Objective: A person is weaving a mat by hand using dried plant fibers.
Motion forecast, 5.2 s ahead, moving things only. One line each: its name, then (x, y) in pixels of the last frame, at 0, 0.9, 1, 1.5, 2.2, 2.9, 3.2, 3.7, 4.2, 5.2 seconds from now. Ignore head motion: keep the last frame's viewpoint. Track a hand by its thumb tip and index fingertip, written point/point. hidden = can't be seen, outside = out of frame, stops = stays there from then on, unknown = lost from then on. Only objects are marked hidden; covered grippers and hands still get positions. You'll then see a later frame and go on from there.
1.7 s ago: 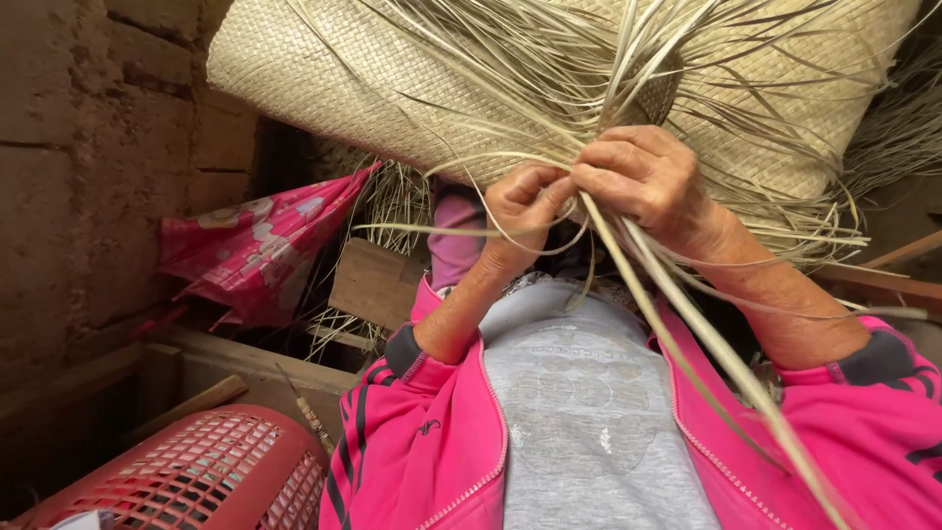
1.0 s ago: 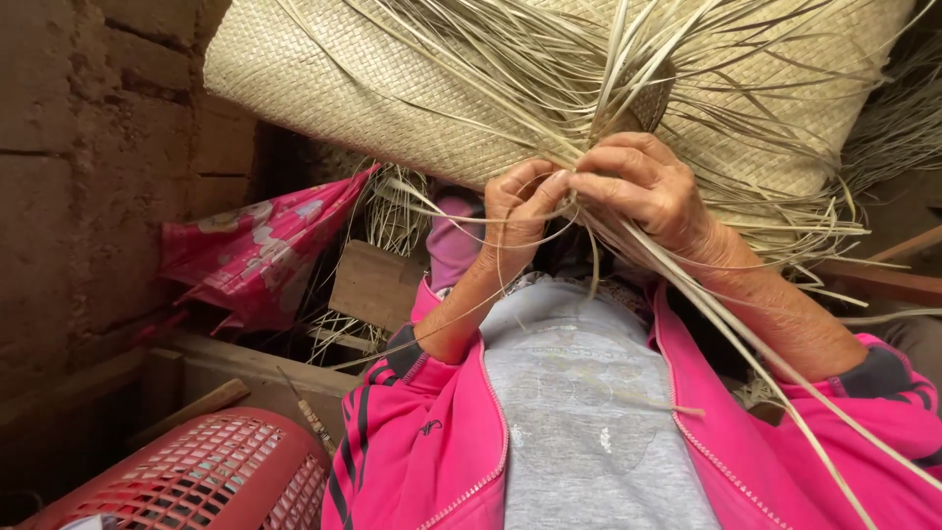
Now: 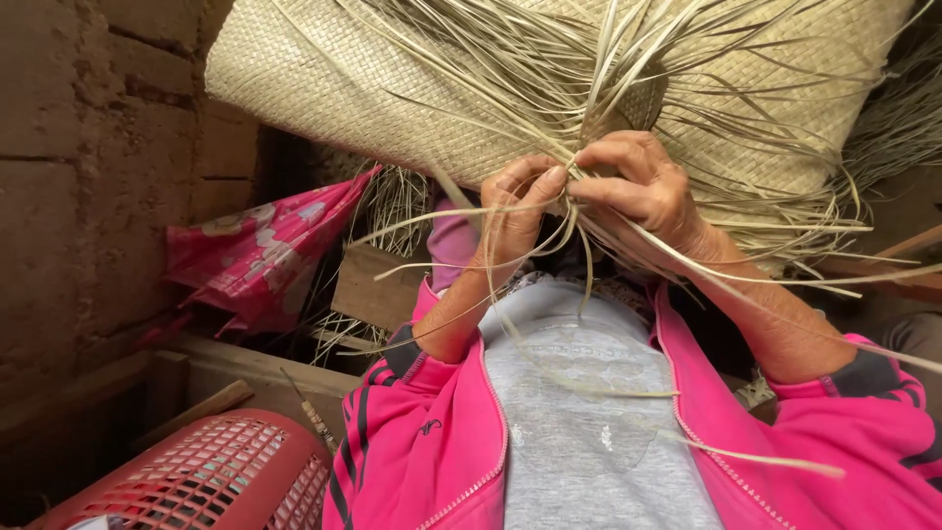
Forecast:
small woven straw piece with long loose fibers: (624, 115) (626, 115) (622, 117) (622, 121) (622, 117) (619, 120) (594, 128) (557, 125) (593, 122) (598, 101)
left hand: (558, 171)/(563, 166) (565, 177)/(567, 180) (558, 173)/(564, 172) (565, 176)/(569, 174) (560, 164)/(568, 164) (572, 180)/(575, 170) (533, 162)/(537, 160) (500, 154)/(507, 135) (547, 166)/(550, 166) (560, 117)/(570, 118)
right hand: (577, 195)/(567, 188) (561, 181)/(552, 173) (567, 190)/(561, 185) (595, 181)/(578, 179) (577, 188)/(571, 189) (566, 170)/(566, 164) (603, 161)/(602, 155) (541, 254)/(527, 231) (565, 178)/(560, 163) (520, 245)/(539, 152)

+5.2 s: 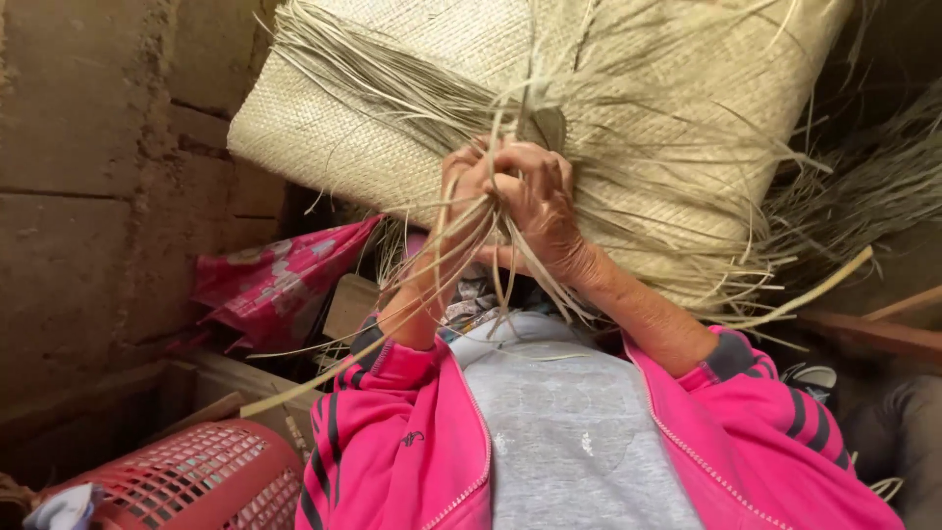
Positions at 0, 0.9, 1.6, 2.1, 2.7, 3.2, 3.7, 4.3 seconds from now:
small woven straw piece with long loose fibers: (533, 135) (588, 166) (590, 153) (577, 152) (578, 155) (576, 165) (578, 153) (580, 165)
left hand: (506, 148)/(518, 150) (563, 178)/(562, 179) (368, 48)/(384, 58) (522, 209)/(532, 199) (520, 202)/(526, 210) (530, 194)/(533, 195) (532, 190)/(521, 183) (538, 185)/(529, 195)
right hand: (460, 260)/(476, 179) (749, 241)/(763, 220) (583, 210)/(584, 206) (522, 218)/(537, 222) (550, 209)/(558, 214) (542, 227)/(557, 249) (530, 185)/(522, 169) (442, 248)/(441, 247)

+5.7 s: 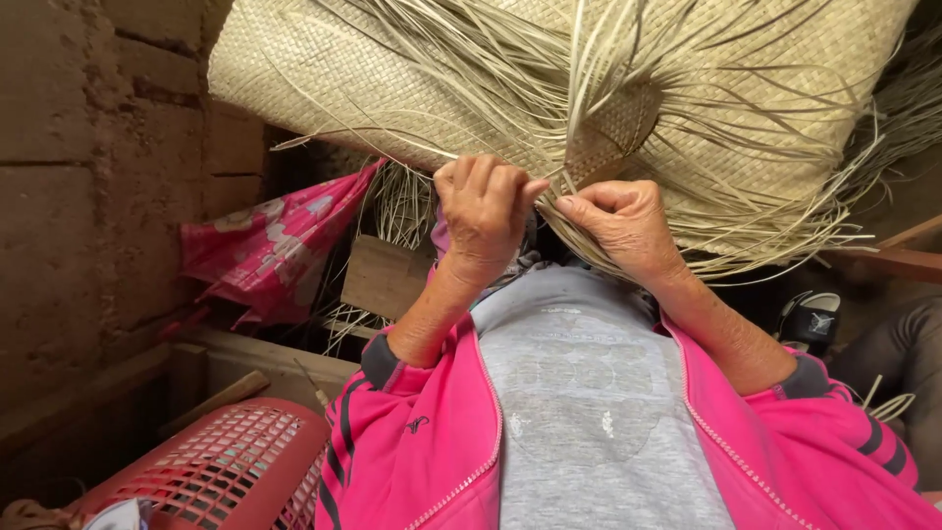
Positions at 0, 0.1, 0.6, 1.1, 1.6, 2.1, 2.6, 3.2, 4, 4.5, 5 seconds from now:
small woven straw piece with long loose fibers: (609, 132) (607, 134) (611, 127) (615, 123) (610, 121) (609, 120) (602, 122) (612, 109) stops
left hand: (548, 181)/(527, 185) (539, 187)/(518, 193) (538, 196)/(534, 198) (547, 186)/(546, 193) (550, 183)/(546, 193) (551, 182)/(549, 193) (542, 190)/(544, 193) (546, 187)/(545, 190) (543, 179)/(551, 179) stops
right hand: (560, 206)/(568, 221) (561, 206)/(566, 217) (564, 197)/(569, 199) (550, 230)/(551, 189) (564, 222)/(571, 221) (557, 233)/(554, 188) (616, 192)/(674, 89) (546, 189)/(546, 177) (547, 187)/(543, 188) (549, 173)/(549, 166) (564, 199)/(555, 191)

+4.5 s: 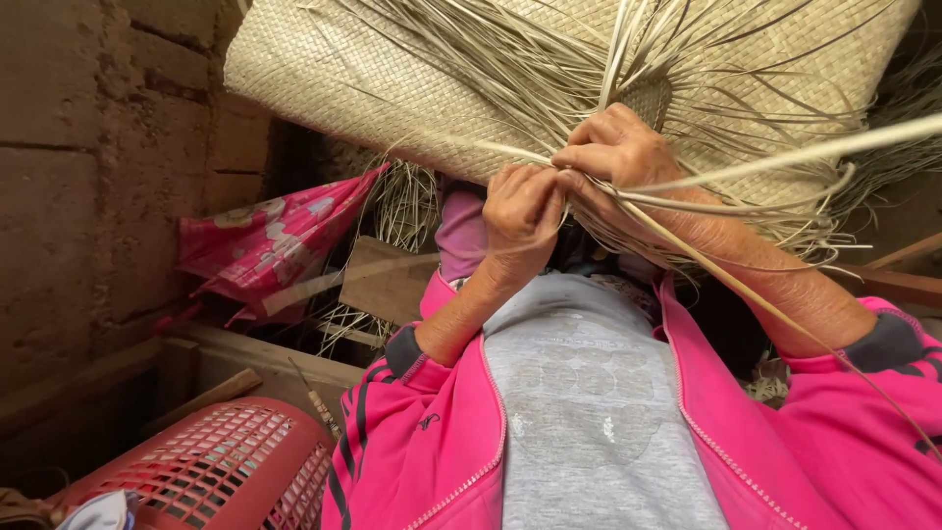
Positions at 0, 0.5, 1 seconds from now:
right hand: (562, 172)/(562, 165) (578, 197)/(568, 189) (551, 184)/(553, 164)

